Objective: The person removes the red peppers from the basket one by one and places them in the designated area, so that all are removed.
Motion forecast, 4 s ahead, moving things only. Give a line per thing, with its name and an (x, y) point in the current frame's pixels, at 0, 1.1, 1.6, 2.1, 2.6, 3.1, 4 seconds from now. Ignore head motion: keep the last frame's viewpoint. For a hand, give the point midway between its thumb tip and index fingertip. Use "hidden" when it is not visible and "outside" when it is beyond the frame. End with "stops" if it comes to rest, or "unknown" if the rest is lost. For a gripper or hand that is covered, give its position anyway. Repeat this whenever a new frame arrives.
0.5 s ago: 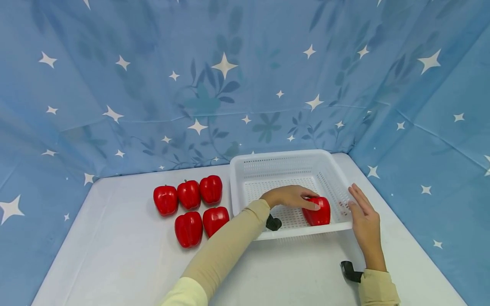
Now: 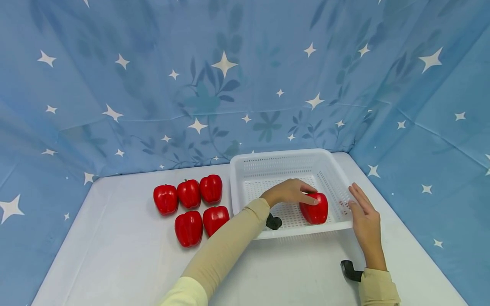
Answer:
red bell pepper: (315, 208) (323, 179) (312, 157) (294, 151) (273, 152) (256, 158) (203, 169)
left hand: (322, 199) (320, 173) (304, 152) (285, 144) (264, 144) (249, 149) (197, 158)

